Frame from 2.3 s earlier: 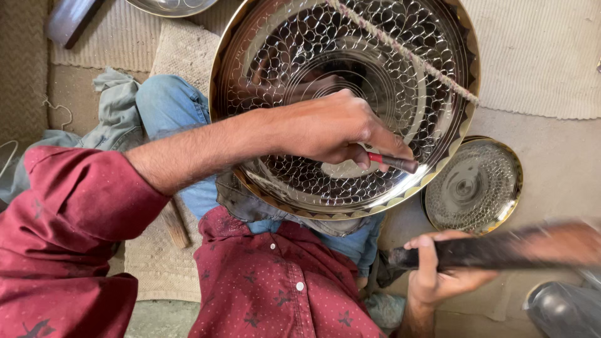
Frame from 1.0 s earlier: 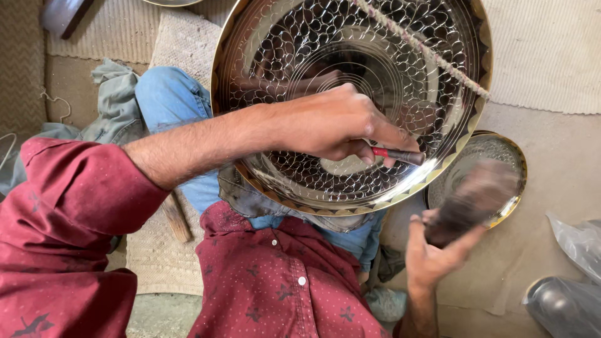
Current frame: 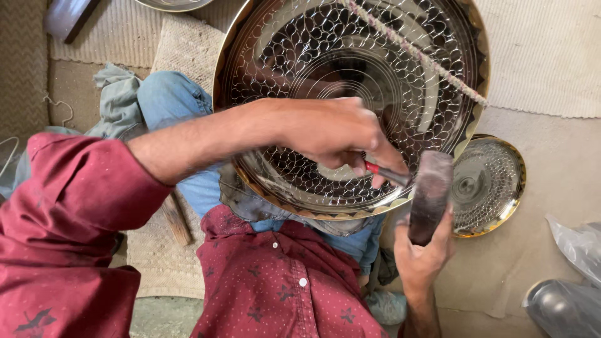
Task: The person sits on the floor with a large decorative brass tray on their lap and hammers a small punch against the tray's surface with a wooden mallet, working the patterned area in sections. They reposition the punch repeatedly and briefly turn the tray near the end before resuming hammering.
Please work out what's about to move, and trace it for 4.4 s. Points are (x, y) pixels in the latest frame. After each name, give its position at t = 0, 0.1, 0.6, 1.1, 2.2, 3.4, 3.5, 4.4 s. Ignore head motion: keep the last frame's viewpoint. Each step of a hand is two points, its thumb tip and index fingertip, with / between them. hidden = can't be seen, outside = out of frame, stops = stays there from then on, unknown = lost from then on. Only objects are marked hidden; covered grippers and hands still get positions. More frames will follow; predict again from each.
small metal punch with red band: (387, 174) (401, 112) (252, 1) (239, 152) (259, 91) (401, 148) (403, 151) (401, 165)
dark wooden mallet: (431, 195) (460, 213) (551, 91) (572, 98) (556, 174) (489, 212) (492, 214) (441, 192)
large patterned brass tray: (350, 91) (350, 91) (346, 93) (360, 98) (361, 99) (360, 92) stops
left hand: (353, 164)/(410, 180) (344, 130)/(412, 113) (233, 9)/(229, 4) (252, 150)/(230, 160) (248, 97)/(255, 80) (370, 157)/(427, 136) (371, 160)/(428, 144) (372, 171)/(429, 163)
right hand: (405, 226)/(444, 215) (395, 222)/(462, 205) (459, 132)/(514, 96) (477, 130)/(538, 103) (489, 163)/(555, 153) (412, 222)/(462, 208) (413, 222)/(466, 212) (418, 221)/(472, 215)

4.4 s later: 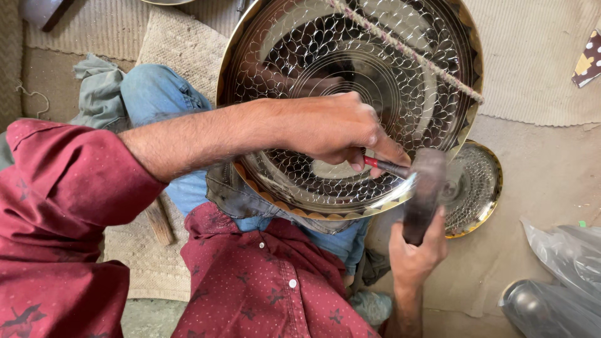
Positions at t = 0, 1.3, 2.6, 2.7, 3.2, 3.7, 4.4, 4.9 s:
small metal punch with red band: (387, 166) (329, 123) (375, 132) (376, 135) (378, 184) (392, 167) (390, 157) (352, 113)
dark wooden mallet: (424, 194) (416, 120) (496, 168) (531, 183) (417, 208) (426, 230) (428, 191) (490, 94)
left hand: (359, 172)/(414, 164) (337, 131)/(331, 96) (357, 149)/(387, 112) (356, 151)/(389, 119) (349, 180)/(401, 187) (372, 171)/(412, 179) (354, 154)/(414, 149) (343, 127)/(356, 94)
right hand: (402, 222)/(454, 216) (469, 167)/(462, 93) (456, 205)/(524, 175) (453, 200)/(514, 173) (391, 232)/(447, 221) (376, 230)/(429, 231) (404, 218)/(469, 209) (465, 165)/(504, 90)

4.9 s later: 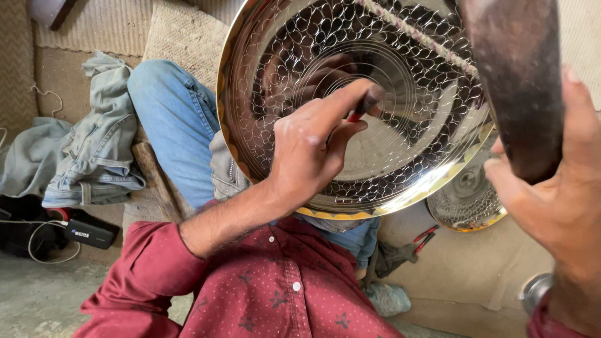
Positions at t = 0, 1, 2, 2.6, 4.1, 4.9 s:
small metal punch with red band: (363, 104) (388, 112) (407, 139) (345, 102) (365, 111) (336, 101)
dark wooden mallet: (518, 80) (474, 106) (459, 182) (572, 90) (449, 114) (448, 100)
left hand: (354, 120)/(368, 84) (377, 127)/(400, 92) (385, 139)/(427, 131) (351, 120)/(341, 84) (350, 124)/(371, 90) (359, 116)/(340, 85)
right hand: (486, 158)/(534, 75) (496, 173)/(528, 102) (422, 217)/(480, 188) (516, 157)/(537, 145) (496, 165)/(525, 105) (520, 170)/(528, 99)

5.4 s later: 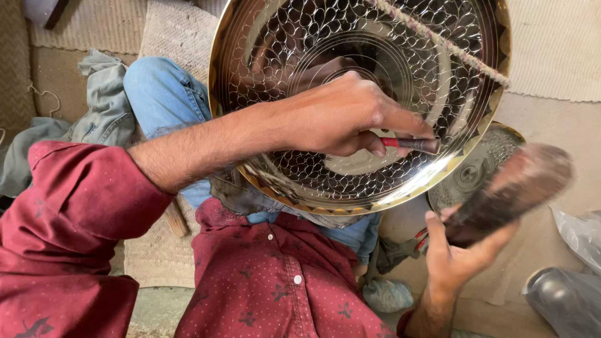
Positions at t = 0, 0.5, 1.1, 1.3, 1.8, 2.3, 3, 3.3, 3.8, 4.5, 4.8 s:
small metal punch with red band: (410, 144) (409, 162) (410, 150) (411, 151) (407, 156) (417, 107) (385, 84) (379, 86) (399, 82) (452, 107) (459, 140)
dark wooden mallet: (505, 195) (501, 206) (466, 203) (520, 217) (470, 186) (489, 217) (585, 138) (572, 48) (561, 35) (550, 121) (556, 163)
left hand: (381, 152)/(437, 134) (373, 165)/(429, 161) (374, 158)/(431, 147) (375, 157)/(433, 141) (372, 161)/(433, 149) (396, 123)/(443, 95) (396, 102)/(381, 73) (394, 103)/(376, 75) (405, 102)/(398, 67) (419, 122)/(468, 82) (419, 148)/(490, 134)
right hand: (432, 216)/(515, 212) (413, 212)/(491, 201) (408, 216)/(476, 208) (432, 215)/(526, 225) (418, 211)/(488, 192) (411, 210)/(479, 208) (496, 166)/(590, 131) (544, 128)/outside (585, 130)/(598, 50) (530, 175)/(600, 124) (494, 199)/(587, 172)

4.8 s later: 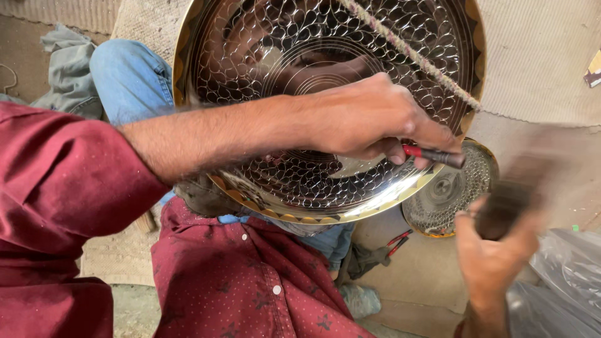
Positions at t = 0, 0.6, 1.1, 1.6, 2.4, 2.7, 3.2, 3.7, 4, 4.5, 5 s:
small metal punch with red band: (434, 155) (375, 70) (351, 73) (387, 84) (392, 99) (376, 92) (360, 99) (393, 102) (423, 125) (424, 169) (418, 112)
dark wooden mallet: (521, 183) outside outside (451, 194) (489, 94) (529, 64) (537, 43) (562, 71) (516, 134) (474, 189) (546, 202)
left hand: (396, 159)/(463, 151) (363, 106)/(387, 58) (351, 102)/(362, 59) (384, 107)/(391, 58) (371, 114)/(394, 76) (371, 112)/(372, 75) (368, 116)/(354, 88) (378, 125)/(394, 82) (396, 143)/(443, 102) (394, 168)/(463, 163) (396, 127)/(430, 87)
right hand: (463, 213)/(548, 194) outside/(480, 303) outside/(533, 314) (388, 204)/(430, 193) (536, 164)/(577, 114) (558, 150)/(559, 70) (571, 138)/(554, 59) (552, 153)/(553, 81) (487, 198)/(556, 143) (438, 218)/(517, 202) (491, 193)/(582, 159)

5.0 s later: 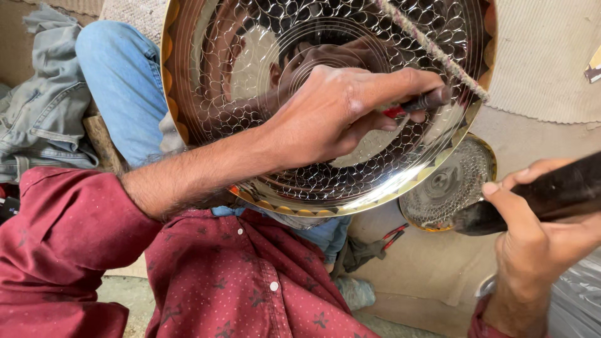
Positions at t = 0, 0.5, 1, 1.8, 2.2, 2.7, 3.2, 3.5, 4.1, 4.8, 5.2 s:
small metal punch with red band: (419, 102) (379, 96) (390, 96) (414, 166) (419, 116) (384, 96) (406, 115) (418, 156) (419, 140) (391, 105) (391, 113)
dark wooden mallet: (545, 197) (472, 91) (561, 82) (468, 186) (532, 203) (492, 89) (546, 117) (520, 203) (498, 199) (534, 114) (508, 118)
left hand: (395, 119)/(432, 76) (369, 111)/(383, 72) (371, 118)/(392, 84) (389, 168)/(458, 162) (393, 131)/(442, 93) (359, 118)/(380, 75) (381, 132)/(413, 98) (388, 161)/(453, 148) (389, 145)/(447, 130) (362, 128)/(395, 91) (366, 134)/(403, 101)
right hand: (489, 187)/(583, 154) (522, 149)/(532, 106) (530, 166)/(537, 129) (421, 214)/(503, 207) (475, 201)/(587, 184) (507, 152)/(530, 127) (500, 183)/(532, 150) (440, 217)/(540, 207) (413, 215)/(503, 215) (488, 182)/(536, 129) (501, 175)/(529, 133)

